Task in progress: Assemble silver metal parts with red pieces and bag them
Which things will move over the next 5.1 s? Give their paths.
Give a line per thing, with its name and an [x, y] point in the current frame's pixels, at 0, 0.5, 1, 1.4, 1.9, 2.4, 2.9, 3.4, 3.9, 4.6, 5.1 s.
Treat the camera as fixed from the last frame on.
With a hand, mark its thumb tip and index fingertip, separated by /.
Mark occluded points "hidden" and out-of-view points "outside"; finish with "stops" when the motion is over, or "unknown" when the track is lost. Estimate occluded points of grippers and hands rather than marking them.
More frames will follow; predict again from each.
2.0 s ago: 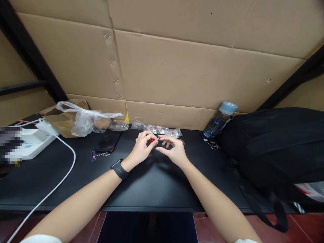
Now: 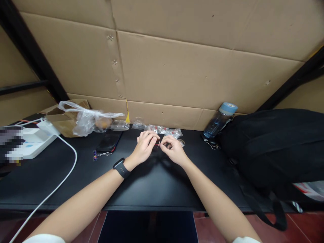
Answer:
silver metal disc: [159, 143] [165, 146] [166, 157] [166, 157] [166, 157] [166, 157] [166, 157] [166, 157] [166, 157] [166, 156] [162, 142]
small red piece: [156, 143] [162, 146] [167, 156] [167, 156] [167, 156] hidden hidden hidden hidden [167, 152] [164, 141]
silver metal disc: hidden hidden hidden [183, 141] [186, 136] [159, 140] [158, 140] [158, 142] [157, 146] [158, 145] [159, 142]
left hand: [158, 140]/[160, 140] [161, 149]/[162, 140] [153, 148]/[152, 150] [156, 145]/[155, 146] [156, 141]/[156, 143] [157, 140]/[158, 141] [156, 140]/[157, 140] [156, 142]/[157, 142] [158, 141]/[158, 139] [157, 144]/[158, 146] [158, 142]/[159, 142]
right hand: [161, 145]/[160, 146] [167, 145]/[167, 146] [176, 147]/[174, 147] [181, 146]/[180, 139] [182, 139]/[182, 133] [159, 147]/[161, 136] [158, 148]/[161, 139] [158, 146]/[162, 143] [162, 144]/[162, 146] [168, 154]/[166, 154] [162, 142]/[163, 142]

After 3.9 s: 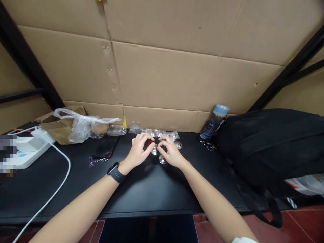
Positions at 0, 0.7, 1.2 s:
silver metal disc: [163, 160] [163, 159] [158, 145]
small red piece: hidden [165, 155] [161, 144]
left hand: [154, 145]/[155, 142] [154, 148]/[155, 149] [155, 145]/[155, 146]
right hand: [158, 148]/[158, 149] [165, 157]/[163, 157] [159, 145]/[160, 146]

